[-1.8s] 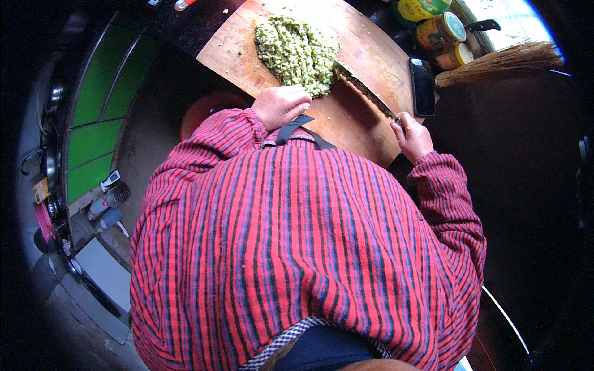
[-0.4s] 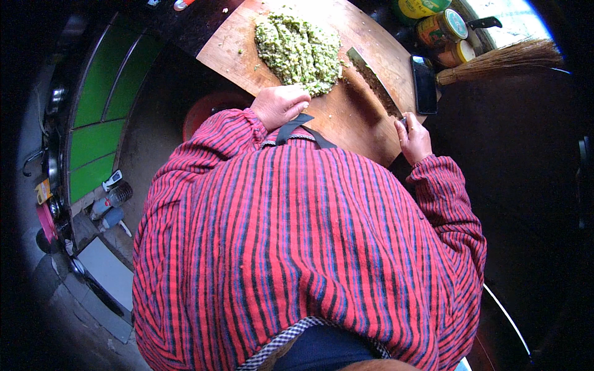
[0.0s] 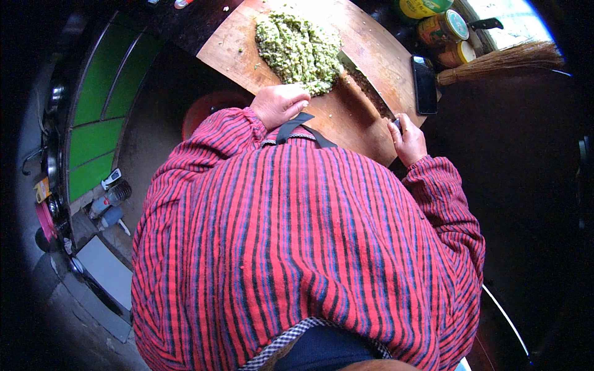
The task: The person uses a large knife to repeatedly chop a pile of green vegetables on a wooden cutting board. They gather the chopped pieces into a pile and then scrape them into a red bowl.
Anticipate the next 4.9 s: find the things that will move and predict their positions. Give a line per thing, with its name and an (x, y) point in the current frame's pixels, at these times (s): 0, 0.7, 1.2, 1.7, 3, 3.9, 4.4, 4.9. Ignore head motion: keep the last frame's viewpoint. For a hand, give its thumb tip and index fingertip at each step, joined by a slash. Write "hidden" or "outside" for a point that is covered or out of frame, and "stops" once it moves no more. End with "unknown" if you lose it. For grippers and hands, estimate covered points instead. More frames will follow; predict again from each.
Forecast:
large kitchen knife with black handle: (370, 90) (368, 92) (372, 91) (348, 80) (393, 100) (338, 109) (343, 113) (344, 107)
left hand: (304, 104)/(305, 100) (304, 103)/(305, 99) (303, 103)/(304, 98) (301, 102)/(302, 98) (300, 96)/(302, 92) (290, 90)/(291, 83) (295, 112)/(294, 106) (295, 103)/(293, 101)
right hand: (390, 124)/(398, 122) (388, 126)/(396, 125) (385, 126)/(393, 128) (346, 120)/(351, 123) (384, 136)/(391, 137) (373, 137)/(377, 127) (375, 132)/(380, 124) (376, 126)/(382, 117)

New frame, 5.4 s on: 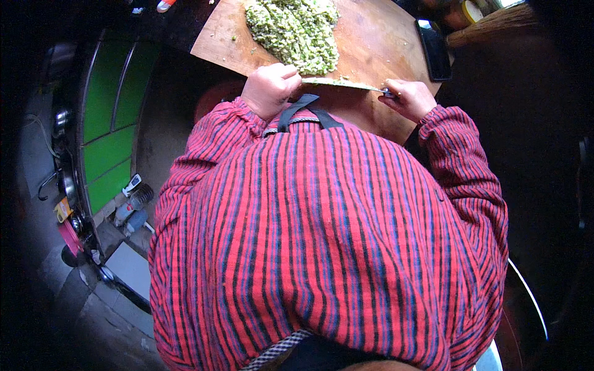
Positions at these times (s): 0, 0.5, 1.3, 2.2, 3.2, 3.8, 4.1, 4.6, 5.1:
left hand: (295, 86)/(293, 83) (297, 86)/(294, 81) (303, 70)/(295, 71) (311, 84)/(312, 80) (297, 102)/(287, 97) (303, 103)/(295, 98) (306, 105)/(299, 102) (301, 104)/(294, 98) (298, 101)/(292, 94)
right hand: (382, 99)/(390, 92) (384, 100)/(390, 92) (384, 106)/(387, 95) (385, 104)/(390, 96) (387, 91)/(393, 84) (391, 75)/(395, 71) (389, 73)/(393, 69) (392, 85)/(397, 84) (388, 92)/(395, 92)

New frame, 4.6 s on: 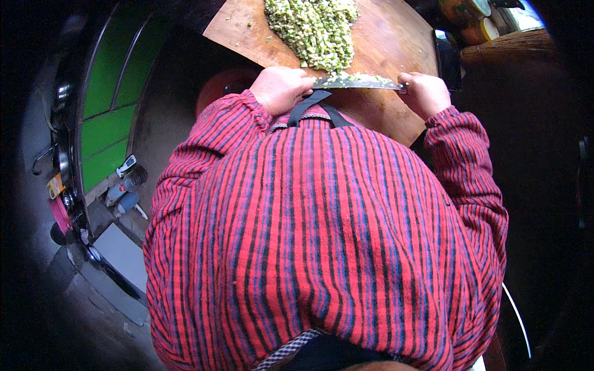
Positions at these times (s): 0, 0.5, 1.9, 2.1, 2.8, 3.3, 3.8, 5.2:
large kitchen knife with black handle: (363, 83) (361, 86) (354, 82) (355, 81) (358, 80) (352, 79) (325, 70) (323, 65)
left hand: (310, 96)/(303, 89) (306, 93)/(301, 85) (303, 75)/(302, 68) (303, 76)/(302, 69) (308, 74)/(302, 69) (282, 81)/(268, 79) (283, 89)/(272, 88) (287, 92)/(291, 83)
right hand: (402, 87)/(406, 88) (397, 94)/(404, 95) (386, 101)/(398, 99) (387, 102)/(399, 100) (389, 98)/(401, 96) (388, 99)/(401, 95) (357, 100)/(369, 95) (356, 96)/(366, 88)

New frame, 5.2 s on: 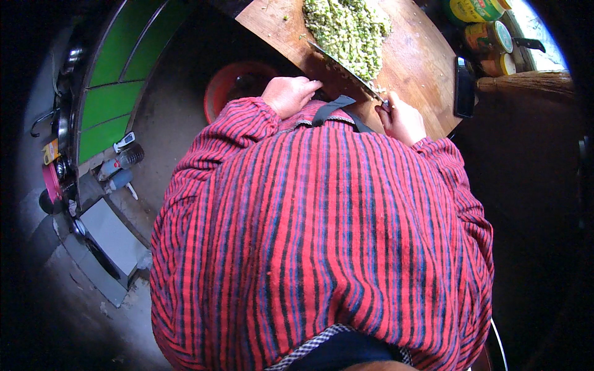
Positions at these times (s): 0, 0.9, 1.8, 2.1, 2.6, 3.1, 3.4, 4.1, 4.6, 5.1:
large kitchen knife with black handle: (351, 74) (346, 80) (351, 73) (343, 60) (336, 57) (348, 72) (357, 84) (353, 71) (355, 31) (349, 29)
pile of chopped green vegetables: (348, 32) (348, 32) (348, 32) (348, 28) (346, 27) (346, 27) (346, 27) (348, 22) (348, 18) (347, 17)
left hand: (311, 94)/(316, 87) (301, 89)/(304, 87) (302, 88)/(305, 85) (303, 88)/(307, 85) (308, 75)/(310, 72) (282, 30)/(292, 27) (282, 39)/(291, 36) (267, 56)/(275, 52) (275, 61)/(283, 58) (340, 51)/(342, 64)
right hand: (377, 109)/(388, 103) (374, 111)/(385, 107) (377, 106)/(388, 101) (366, 98)/(377, 93) (361, 92)/(372, 87) (378, 104)/(388, 100) (394, 97)/(404, 92) (392, 85)/(402, 79) (393, 47)/(400, 41) (359, 71)/(362, 60)

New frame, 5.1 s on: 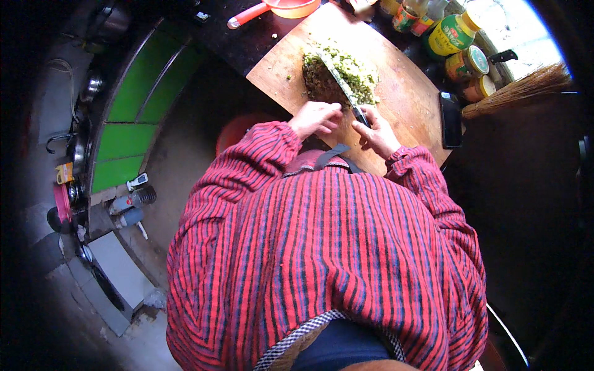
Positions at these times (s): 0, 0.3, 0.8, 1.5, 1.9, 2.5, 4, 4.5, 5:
large kitchen knife with black handle: (343, 85) (344, 87) (345, 70) (353, 68) (347, 82) (330, 78) (332, 79) (343, 67) (336, 76)
left hand: (336, 106)/(339, 118) (362, 117)/(362, 130) (364, 113)/(363, 118) (365, 119)/(362, 120) (362, 118)/(359, 121) (351, 114)/(348, 114) (355, 115)/(350, 116) (361, 117)/(354, 117) (358, 117)/(349, 116)
right hand: (354, 123)/(356, 112) (347, 130)/(354, 124) (342, 118)/(347, 112) (343, 123)/(346, 116) (340, 126)/(344, 119) (335, 125)/(337, 119) (335, 126)/(339, 118) (339, 123)/(342, 117) (337, 128)/(340, 119)

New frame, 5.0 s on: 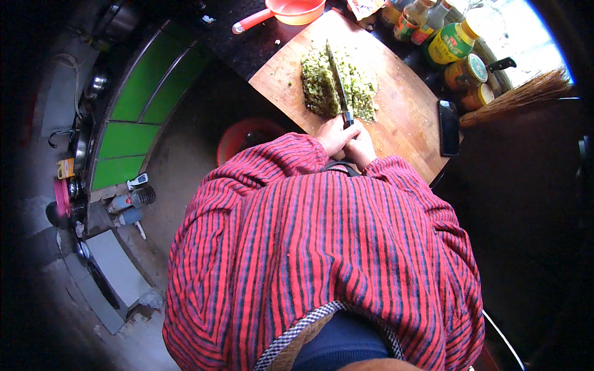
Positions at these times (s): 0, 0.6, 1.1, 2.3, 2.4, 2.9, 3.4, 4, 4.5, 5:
large kitchen knife with black handle: (338, 83) (342, 87) (348, 88) (365, 93) (362, 90) (349, 88) (351, 80) (360, 75) (357, 91) (388, 102)
left hand: (358, 125)/(349, 124) (359, 128)/(355, 127) (364, 132)/(365, 131) (369, 134)/(369, 130) (369, 134)/(369, 130) (364, 133)/(364, 130) (362, 134)/(360, 131) (366, 135)/(364, 124) (364, 134)/(363, 129) (376, 147)/(374, 141)
right hand: (337, 136)/(340, 126) (340, 136)/(344, 124) (343, 136)/(345, 127) (350, 134)/(351, 125) (350, 134)/(352, 125) (343, 135)/(345, 126) (346, 136)/(346, 127) (348, 131)/(349, 123) (345, 134)/(347, 129) (357, 140)/(357, 138)

